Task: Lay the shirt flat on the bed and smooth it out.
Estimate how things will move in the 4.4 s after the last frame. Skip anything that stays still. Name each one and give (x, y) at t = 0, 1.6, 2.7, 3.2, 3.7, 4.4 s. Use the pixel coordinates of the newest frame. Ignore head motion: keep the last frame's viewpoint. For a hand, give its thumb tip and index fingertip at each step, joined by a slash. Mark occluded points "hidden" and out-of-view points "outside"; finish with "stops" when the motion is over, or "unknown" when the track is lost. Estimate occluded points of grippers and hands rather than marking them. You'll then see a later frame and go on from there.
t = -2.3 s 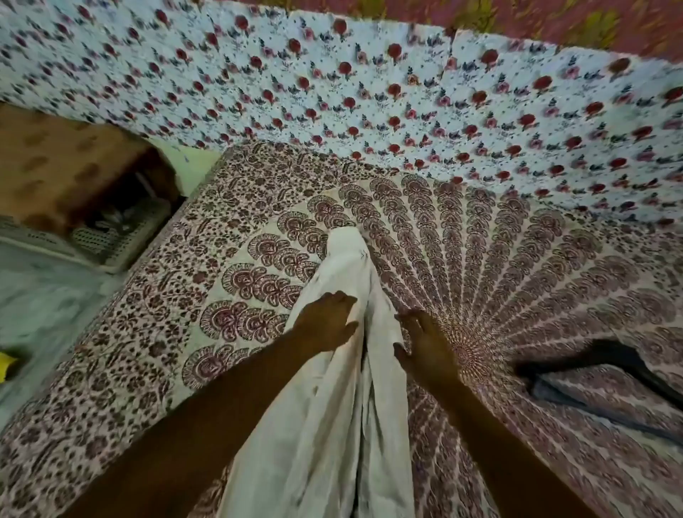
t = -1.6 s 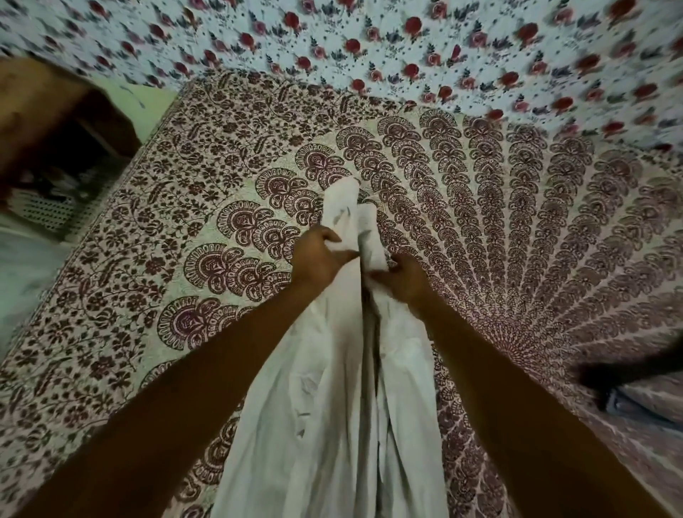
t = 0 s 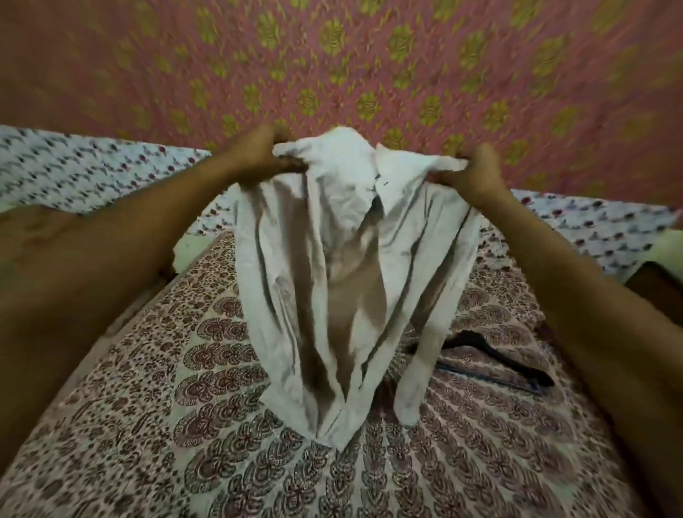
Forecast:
white button-up shirt: (347, 288) (336, 347) (336, 396) (328, 403) (315, 398) (304, 401)
left hand: (306, 154)/(289, 151) (317, 222)/(308, 219) (204, 385)/(201, 381) (278, 475)/(279, 461) (247, 450)/(243, 456) (218, 478)/(225, 467)
right hand: (425, 169)/(439, 177) (393, 238)/(403, 238) (373, 460)/(392, 445) (289, 493)/(303, 488) (363, 456)/(369, 452) (309, 468)/(309, 463)

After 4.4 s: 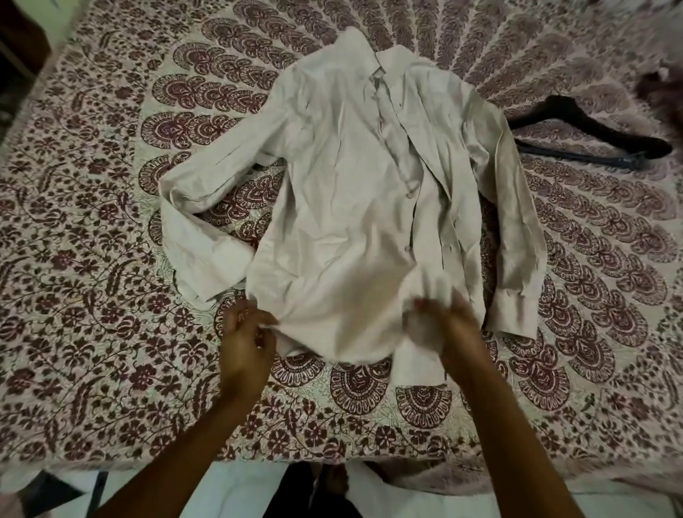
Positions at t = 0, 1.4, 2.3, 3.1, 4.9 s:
white button-up shirt: (379, 214) (391, 230) (381, 235) (389, 228) (334, 190)
left hand: (268, 329)/(274, 316) (248, 366)/(230, 372) (372, 357)/(377, 329) (285, 316)/(254, 308) (115, 112)/(125, 77)
right hand: (414, 302)/(415, 296) (532, 353)/(543, 350) (483, 336)/(489, 337) (525, 355)/(533, 366) (216, 190)/(220, 176)

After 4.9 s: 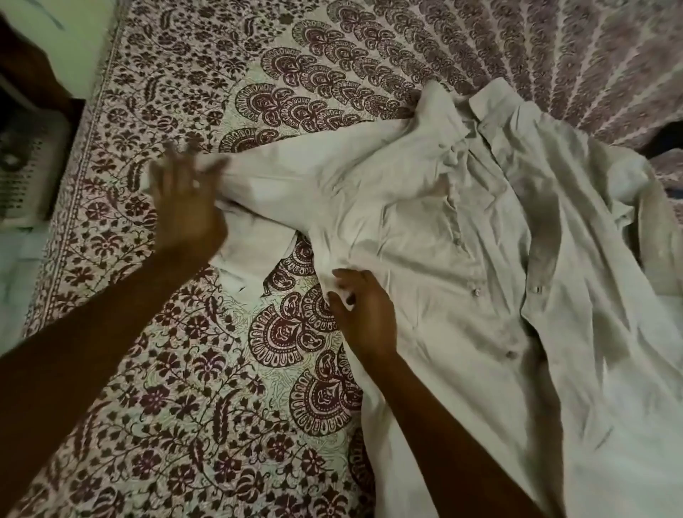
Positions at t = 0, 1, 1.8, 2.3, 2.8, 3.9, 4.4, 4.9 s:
white button-up shirt: (496, 299) (510, 330) (551, 381) (525, 350) (524, 351) (503, 314) (480, 268) (469, 256)
left hand: (197, 204)/(206, 156) (373, 393)/(350, 366) outside/(345, 517) outside outside (492, 209)/(475, 182) (469, 167)/(445, 142) (443, 129)/(428, 136)
right hand: (331, 293)/(331, 272) outside/(393, 517) outside/(577, 503) (681, 471)/outside outside (545, 260)/(539, 240) (493, 166)/(481, 153) (474, 132)/(467, 122)

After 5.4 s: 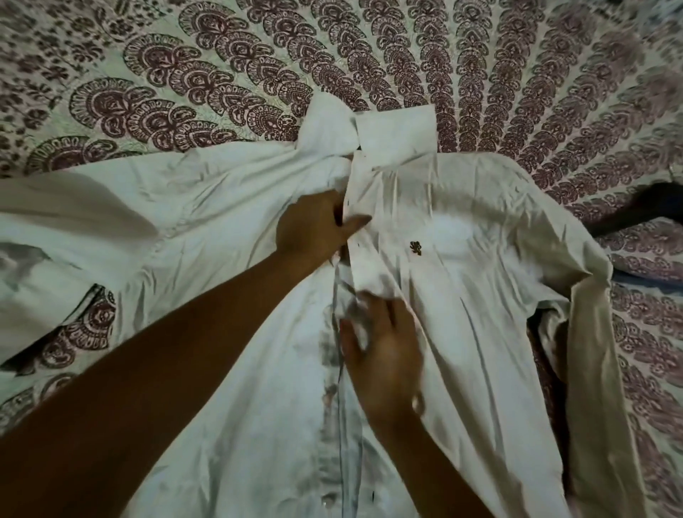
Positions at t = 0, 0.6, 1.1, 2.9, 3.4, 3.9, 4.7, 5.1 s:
white button-up shirt: (336, 342) (327, 383) (340, 456) (365, 511) (385, 464) (335, 408) (344, 379) (336, 369)
left hand: (367, 210)/(341, 211) (356, 229)/(356, 246) (350, 395)/(341, 391) outside/(541, 484) (547, 500)/(579, 473) (519, 386)/(491, 327) (526, 390)/(505, 332) (526, 384)/(502, 332)
right hand: (347, 315)/(358, 298) (321, 394)/(320, 366) outside unknown

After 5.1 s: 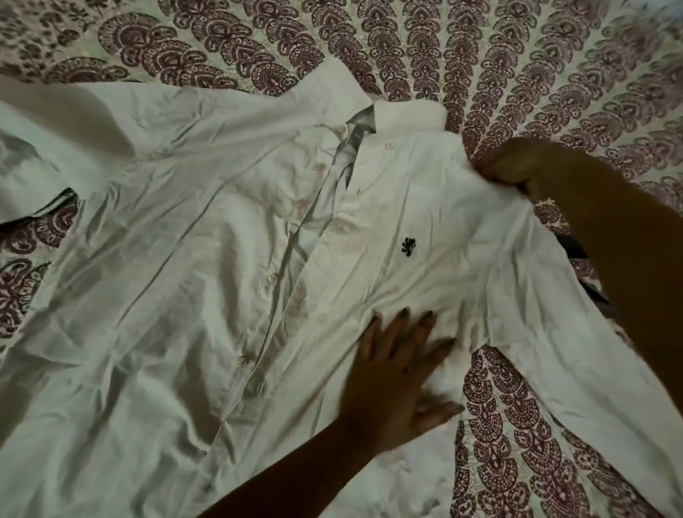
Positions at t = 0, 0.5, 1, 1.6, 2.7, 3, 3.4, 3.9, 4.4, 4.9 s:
white button-up shirt: (267, 326) (301, 330) (293, 318) (286, 323) (295, 317) (302, 316) (300, 314) (300, 320) stops
left hand: (454, 394)/(447, 335) (372, 164)/(376, 158) (355, 144)/(363, 126) (355, 242)/(354, 200) outside outside outside outside outside outside

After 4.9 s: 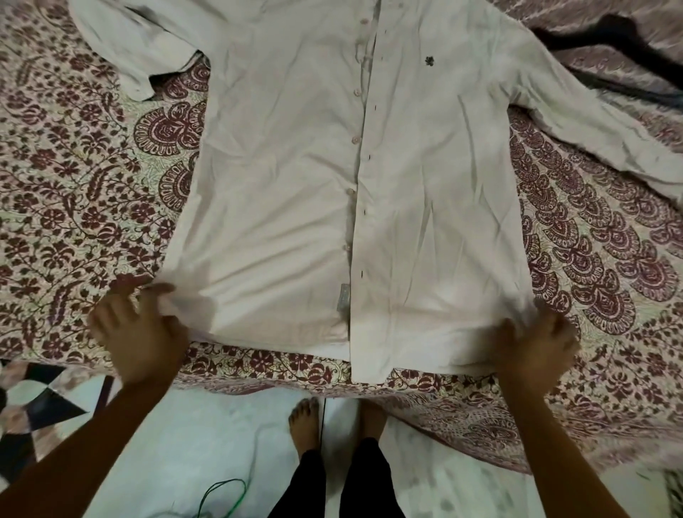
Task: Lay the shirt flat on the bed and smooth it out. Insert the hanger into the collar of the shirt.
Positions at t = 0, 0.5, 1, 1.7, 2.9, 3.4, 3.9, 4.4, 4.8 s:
white button-up shirt: (360, 171) (359, 170) (360, 172) (344, 183) (344, 183) (344, 183) (344, 183) (359, 185) (359, 168)
black clothes hanger: (616, 49) (616, 49) (616, 49) (616, 49) (677, 14) (534, 11) outside (482, 2) (486, 31)
left hand: (167, 313)/(165, 289) (311, 331)/(328, 314) (310, 354)/(330, 326) (407, 187)/(411, 183) outside outside outside (363, 18)/(372, 15) outside
right hand: (509, 322)/(536, 309) (360, 317)/(352, 313) (361, 283)/(377, 253) (433, 215)/(426, 201) outside (617, 40)/(625, 43) outside outside/(545, 11) (549, 52)/(546, 45)

